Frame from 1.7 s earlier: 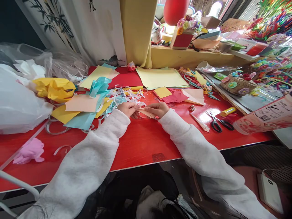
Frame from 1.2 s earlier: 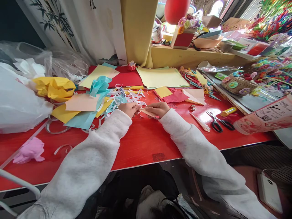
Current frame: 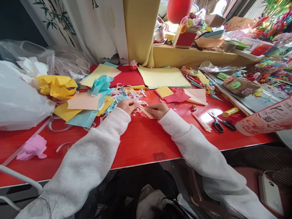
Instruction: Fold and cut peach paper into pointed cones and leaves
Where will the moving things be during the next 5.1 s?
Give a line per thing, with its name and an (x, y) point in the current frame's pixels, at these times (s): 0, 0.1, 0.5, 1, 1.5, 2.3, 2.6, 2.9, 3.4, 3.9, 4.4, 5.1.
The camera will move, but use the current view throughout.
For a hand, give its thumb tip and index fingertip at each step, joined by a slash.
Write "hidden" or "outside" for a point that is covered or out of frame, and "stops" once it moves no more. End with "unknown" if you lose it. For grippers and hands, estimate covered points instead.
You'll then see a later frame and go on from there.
folded peach paper piece: (146, 112) (146, 112) (146, 114) (145, 114) (145, 116) (146, 103) (147, 103) (146, 103) (146, 106) (145, 107) (143, 109) (145, 112)
left hand: (142, 104)/(138, 108) (141, 103)/(139, 108) (143, 105)/(140, 108) (145, 103)/(140, 106) (146, 103)/(140, 107) (153, 112)/(147, 104) (152, 109)/(148, 103) (147, 106)/(146, 102) (146, 108)/(148, 102) (147, 108)/(148, 104) (147, 112)/(148, 104) (144, 112)/(147, 108)
right hand: (145, 109)/(143, 108) (145, 109)/(143, 109) (144, 110)/(142, 111) (143, 111)/(142, 114) (144, 114)/(143, 115) (147, 106)/(146, 106) (148, 104)/(148, 103) (149, 103)/(149, 102) (151, 106)/(149, 106) (152, 107)/(150, 106) (151, 109)/(149, 106) (150, 109)/(148, 110)

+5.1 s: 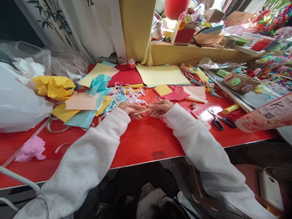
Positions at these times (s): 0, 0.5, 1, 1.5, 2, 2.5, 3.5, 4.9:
folded peach paper piece: (143, 111) (143, 109) (143, 109) (138, 106) (136, 106) (135, 107) (134, 106) (139, 104)
left hand: (142, 111)/(145, 107) (146, 108)/(144, 107) (144, 106)/(140, 104) (142, 100)/(139, 103) (140, 100)/(137, 103) (140, 100)/(138, 102) (137, 99)/(135, 101) (147, 104)/(142, 107)
right hand: (148, 107)/(147, 108) (146, 109)/(147, 110) (145, 111)/(144, 112) (142, 113)/(139, 116) (138, 115)/(138, 118) (139, 118)/(138, 118) (137, 116)/(140, 117) (139, 113)/(139, 116)

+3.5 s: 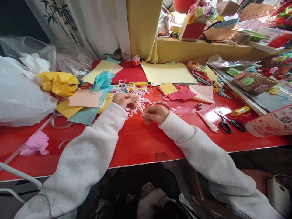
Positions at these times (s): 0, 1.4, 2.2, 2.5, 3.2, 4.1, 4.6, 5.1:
folded peach paper piece: (137, 105) (143, 103) (142, 107) (145, 100) (150, 109) (153, 106) (151, 109) (151, 111)
left hand: (141, 97)/(139, 100) (151, 103)/(146, 106) (148, 99)/(145, 107) (146, 98)/(143, 99) (146, 107)/(143, 104) (149, 104)/(149, 100) (149, 104)/(149, 101) (148, 106)/(148, 104)
right hand: (140, 116)/(144, 116) (142, 112)/(142, 115) (142, 116)/(142, 117) (152, 100)/(151, 100) (152, 106)/(154, 100) (153, 103)/(150, 105) (149, 107)/(148, 109) (148, 106)/(148, 109)

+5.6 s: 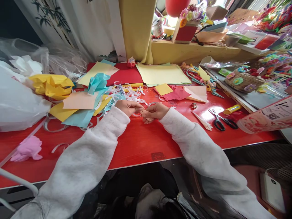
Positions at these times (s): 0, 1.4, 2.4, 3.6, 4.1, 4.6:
left hand: (142, 108)/(143, 106) (143, 105)/(143, 104) (141, 103)/(139, 105) (139, 99)/(136, 101) (141, 100)/(137, 105) (140, 102)/(137, 105)
right hand: (142, 117)/(143, 117) (145, 115)/(141, 115) (141, 112)/(144, 116) (147, 115)/(146, 120) (141, 115)/(143, 119) (143, 116)/(142, 120)

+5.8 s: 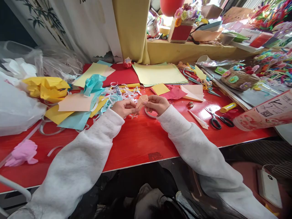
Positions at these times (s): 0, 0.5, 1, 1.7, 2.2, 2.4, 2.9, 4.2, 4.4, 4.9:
folded peach paper piece: (142, 102) (139, 110) (144, 106) (198, 68) (167, 80) (164, 82) (156, 89) (149, 93) (147, 92) (156, 87)
thin white tape roll: (153, 111) (153, 111) (153, 111) (163, 103) (162, 99) (159, 96) (162, 108) (160, 112) (158, 112) (156, 110)
left hand: (142, 110)/(139, 108) (139, 106)/(136, 105) (138, 98)/(136, 102) (159, 106)/(157, 107) (160, 100)/(154, 100) (160, 99)/(152, 101) (147, 88)/(146, 81) (142, 93)/(141, 96) (143, 93)/(142, 96) (117, 78)/(119, 75)
right hand: (142, 102)/(145, 103) (138, 108)/(139, 108) (143, 107)/(144, 109) (194, 70)/(187, 72) (165, 84)/(161, 85) (164, 87)/(159, 89) (159, 95)/(156, 98) (153, 98)/(151, 101) (151, 97)/(150, 100) (156, 95)/(156, 98)

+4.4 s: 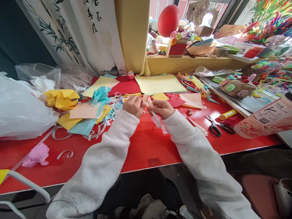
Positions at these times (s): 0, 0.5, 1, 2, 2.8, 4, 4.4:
folded peach paper piece: (147, 102) (155, 98) (156, 98) (154, 100) stops
left hand: (143, 103)/(143, 105) (121, 91)/(124, 88) (136, 103)/(137, 101) (132, 106)/(133, 103) (134, 108)/(137, 106) (134, 107)/(133, 105) (134, 107)/(134, 105)
right hand: (150, 106)/(150, 108) (154, 104)/(155, 107) (156, 104)/(156, 106) (154, 106)/(155, 107) stops

